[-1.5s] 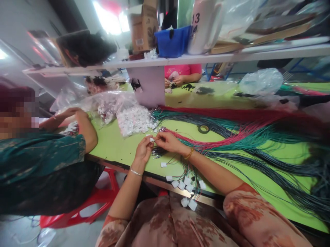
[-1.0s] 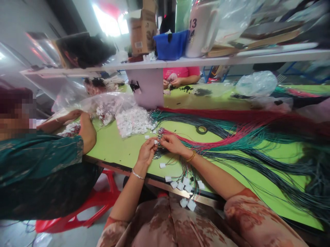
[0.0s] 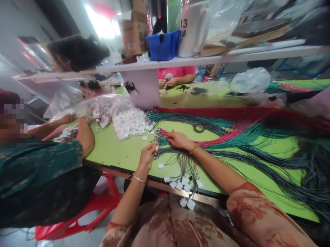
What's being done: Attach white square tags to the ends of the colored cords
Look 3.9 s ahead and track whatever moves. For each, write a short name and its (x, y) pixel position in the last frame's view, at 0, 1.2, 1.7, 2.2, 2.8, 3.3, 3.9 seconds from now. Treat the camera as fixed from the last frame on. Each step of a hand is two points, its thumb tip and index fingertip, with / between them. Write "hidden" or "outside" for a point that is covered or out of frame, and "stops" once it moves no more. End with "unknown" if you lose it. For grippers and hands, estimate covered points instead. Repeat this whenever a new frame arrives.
left hand: (157, 145)/(157, 144) (155, 141)/(156, 140) (157, 141)/(157, 139) (161, 141)/(160, 139) stops
right hand: (168, 140)/(169, 142) (163, 141)/(165, 143) (162, 143)/(168, 146) (163, 143)/(166, 146) (169, 133)/(169, 134) (169, 130)/(170, 133) (158, 128)/(159, 130)

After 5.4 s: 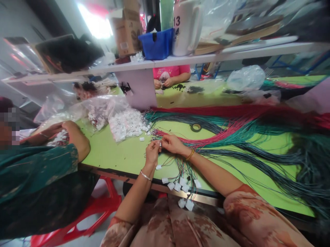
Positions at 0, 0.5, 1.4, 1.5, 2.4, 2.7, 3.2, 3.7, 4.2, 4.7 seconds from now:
white square tag: (160, 144) (155, 147) (154, 144) (155, 145) (156, 148) (159, 149) (163, 151) hidden hidden hidden
left hand: (160, 141)/(160, 142) (162, 142)/(161, 143) (164, 141)/(162, 142) (163, 141)/(161, 142) (160, 146)/(162, 148) (167, 148)/(166, 154) (170, 148)/(167, 152) (167, 150)/(166, 154) (171, 149)/(164, 155) (166, 149)/(169, 155)
right hand: (162, 144)/(164, 146) (195, 129)/(197, 130) (166, 148)/(168, 150) (168, 142)/(169, 143) (165, 141)/(166, 143) (167, 151)/(171, 155) (170, 153)/(173, 156) (168, 154)/(170, 157) (169, 154)/(171, 159) (167, 147)/(161, 139)

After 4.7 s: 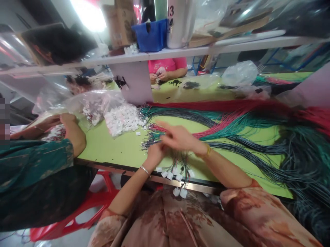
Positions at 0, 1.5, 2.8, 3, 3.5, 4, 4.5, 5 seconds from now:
white square tag: (138, 133) (145, 132) (146, 138) (148, 140) (147, 141) (148, 140) (147, 138) (147, 137)
left hand: (161, 141)/(164, 148) (144, 132)/(144, 130) (146, 137)/(146, 136) (148, 138)/(148, 137) (148, 139)/(148, 138) (148, 139)/(148, 137) (146, 136)/(145, 135) (146, 136)/(146, 135)
right hand: (161, 138)/(156, 131) (159, 140)/(159, 141) (149, 139)/(152, 140) (150, 140)/(153, 143) (161, 134)/(162, 134) (159, 131)/(161, 133) (151, 135)/(154, 136) (153, 136)/(158, 139)

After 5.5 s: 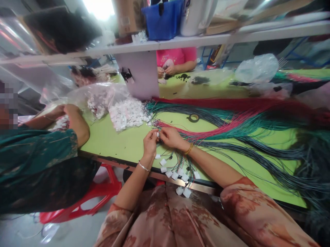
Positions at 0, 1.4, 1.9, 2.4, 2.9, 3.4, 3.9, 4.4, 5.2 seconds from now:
white square tag: hidden hidden hidden hidden hidden (142, 126) hidden hidden (148, 135)
left hand: (157, 132)/(158, 131) (156, 132)/(156, 130) (158, 132)/(158, 131) (170, 147)/(173, 142) (157, 135)/(159, 132) (143, 128)/(143, 125) (156, 140)/(159, 137) (158, 146)/(163, 143) (147, 135)/(147, 133)
right hand: (160, 134)/(164, 137) (162, 134)/(163, 135) (160, 134)/(163, 136) (161, 132)/(164, 135) (164, 139)/(164, 140) (164, 136)/(164, 138) (164, 139)/(164, 138) (166, 136)/(167, 136) (155, 136)/(156, 136)

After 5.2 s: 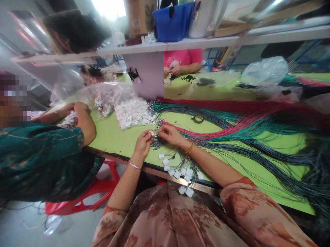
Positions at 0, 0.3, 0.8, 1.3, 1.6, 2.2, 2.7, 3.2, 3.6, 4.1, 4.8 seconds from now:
white square tag: (152, 133) (154, 134) (156, 136) (155, 137) (155, 137) (156, 136) (155, 134) (160, 134) stops
left hand: (152, 133)/(151, 131) (153, 132)/(153, 134) (156, 134)/(154, 136) (155, 135)/(153, 136) (155, 135)/(153, 136) (156, 134)/(154, 135) (155, 131)/(154, 132) (159, 133)/(158, 132) (162, 132)/(160, 132) (160, 133)/(158, 134) (159, 131)/(158, 131)
right hand: (159, 134)/(160, 135) (161, 136)/(161, 137) (160, 138)/(161, 140) (169, 130)/(170, 131) (169, 130)/(170, 128) (166, 127)/(168, 129) (162, 131)/(164, 134) (162, 134)/(165, 137) (166, 129)/(168, 132) unknown

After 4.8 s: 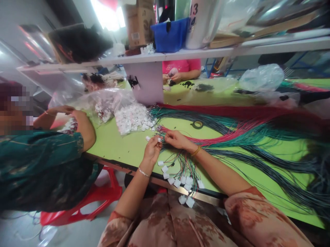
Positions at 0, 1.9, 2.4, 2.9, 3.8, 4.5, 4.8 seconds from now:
right hand: (166, 139)/(168, 142) (162, 147)/(161, 145) (161, 122)/(158, 123) (163, 114)/(160, 109) (132, 97)/(135, 101) (132, 95)/(134, 97) (145, 119)/(146, 118)

